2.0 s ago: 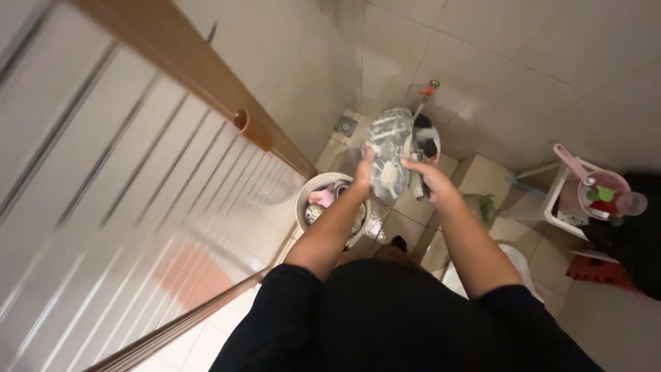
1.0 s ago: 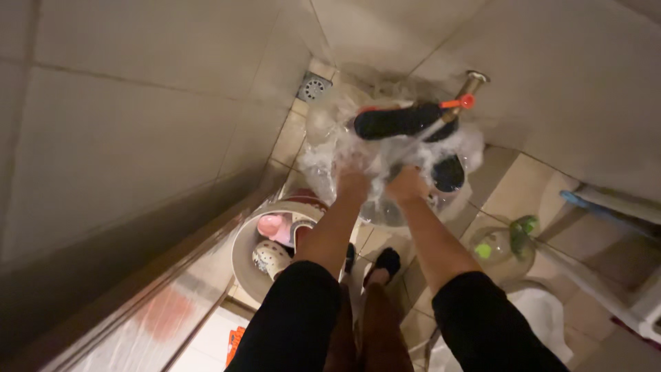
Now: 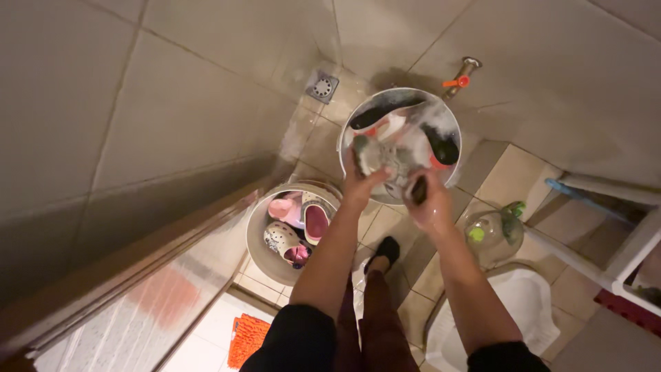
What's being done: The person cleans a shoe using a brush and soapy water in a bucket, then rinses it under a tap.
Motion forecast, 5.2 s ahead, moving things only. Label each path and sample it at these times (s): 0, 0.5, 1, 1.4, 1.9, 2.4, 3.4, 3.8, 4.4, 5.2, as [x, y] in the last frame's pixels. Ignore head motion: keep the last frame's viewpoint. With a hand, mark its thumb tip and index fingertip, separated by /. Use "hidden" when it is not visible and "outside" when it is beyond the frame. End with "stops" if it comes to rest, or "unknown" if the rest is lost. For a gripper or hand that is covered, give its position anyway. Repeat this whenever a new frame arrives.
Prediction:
white and grey sneaker: [386, 165] [418, 124] [419, 143] [426, 174] [376, 158] [395, 188] [394, 188] [346, 169] [206, 140] [216, 259]
black scrub brush: [417, 190] [423, 153] [423, 182] [422, 206] [393, 188] [401, 203] [430, 263] [450, 219] [411, 140] [127, 266]
left hand: [387, 170]/[364, 142] [411, 154]/[387, 115] [404, 168]/[399, 133] [409, 203]/[394, 160] [372, 167]/[349, 156] [386, 168]/[371, 153] [357, 152]/[378, 151] [350, 186]/[280, 128] [211, 185]/[112, 90] [109, 306]/[131, 185]
right hand: [406, 199]/[413, 179] [411, 153]/[424, 146] [401, 173]/[412, 170] [405, 211]/[413, 203] [397, 205]/[397, 180] [387, 197]/[386, 186] [417, 249]/[419, 248] [450, 179]/[433, 178] [440, 78]/[377, 104] [69, 301]/[120, 201]

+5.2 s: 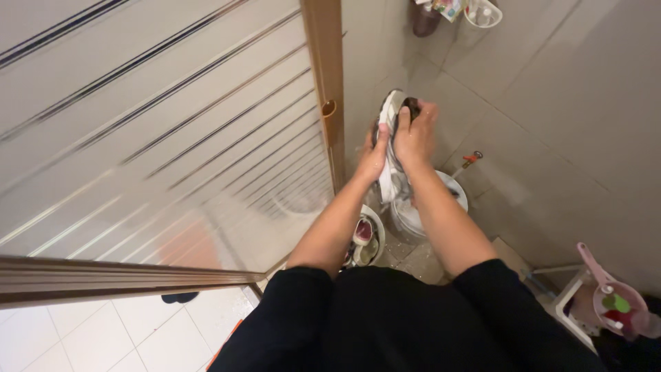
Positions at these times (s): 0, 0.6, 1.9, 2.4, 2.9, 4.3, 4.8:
white and grey sneaker: [391, 145] [404, 181] [400, 169] [412, 163] [412, 151] [430, 164] [444, 180]
black scrub brush: [410, 112] [426, 128] [452, 142] [436, 151] [449, 177] [445, 158] [496, 201]
left hand: [384, 124]/[374, 118] [410, 152]/[404, 137] [391, 153]/[395, 133] [387, 137]/[423, 147] [399, 133]/[426, 138] [440, 166]/[450, 167] [441, 176]/[452, 177]
right hand: [405, 107]/[420, 100] [417, 127]/[436, 119] [466, 125]/[452, 130] [432, 147]/[438, 143] [443, 175]/[460, 170] [446, 156]/[462, 146] [512, 187]/[493, 185]

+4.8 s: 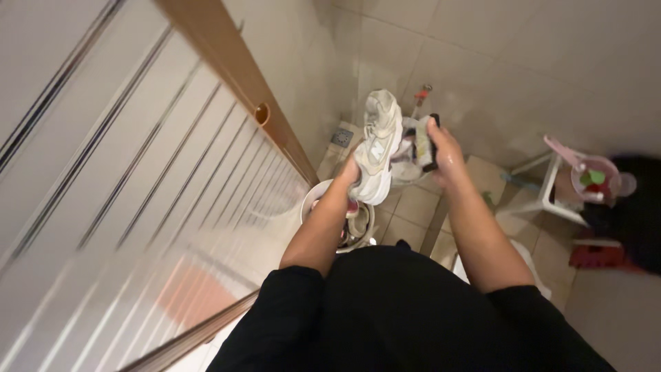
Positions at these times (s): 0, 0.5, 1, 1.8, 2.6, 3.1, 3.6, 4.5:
white and grey sneaker: [378, 145] [427, 184] [446, 196] [470, 186] [457, 203] [459, 214] [444, 206] [451, 224]
black scrub brush: [427, 142] [461, 159] [511, 149] [525, 177] [476, 186] [488, 176] [464, 186] [473, 184]
left hand: [373, 143]/[383, 138] [436, 182]/[426, 157] [453, 196]/[443, 163] [467, 200]/[458, 155] [467, 179]/[457, 158] [475, 202]/[476, 169] [460, 175]/[455, 147] [458, 202]/[464, 173]
right hand: [432, 123]/[417, 128] [447, 159]/[463, 153] [507, 140]/[524, 135] [504, 165]/[527, 161] [499, 167]/[481, 162] [492, 166]/[482, 174] [469, 182]/[473, 179] [482, 174]/[484, 170]

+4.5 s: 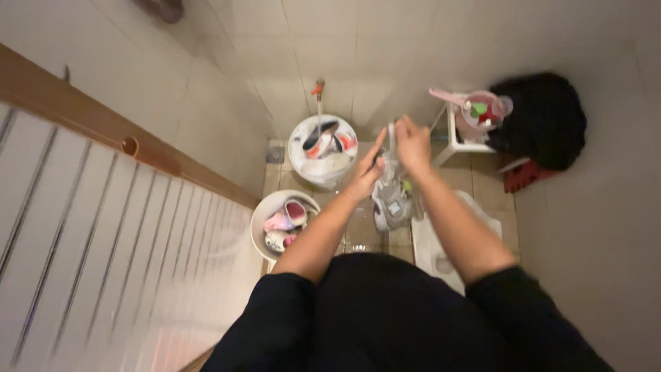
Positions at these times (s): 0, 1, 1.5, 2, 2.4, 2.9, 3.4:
white and grey sneaker: [391, 184] [406, 184] [497, 279] [524, 323] [575, 337] [590, 358] [590, 358]
black scrub brush: [398, 139] [445, 210] [500, 308] [534, 350] [578, 362] [531, 331] [435, 272]
left hand: [383, 163]/[383, 133] [414, 198]/[396, 174] [493, 262]/[482, 247] [515, 301]/[504, 297] [513, 306]/[505, 302] [492, 277]/[485, 272] [394, 239]/[393, 234]
right hand: [400, 128]/[403, 122] [426, 221]/[442, 208] [501, 287]/[498, 284] [540, 333]/[538, 335] [590, 347]/[587, 355] [528, 312]/[526, 315] [422, 261]/[425, 264]

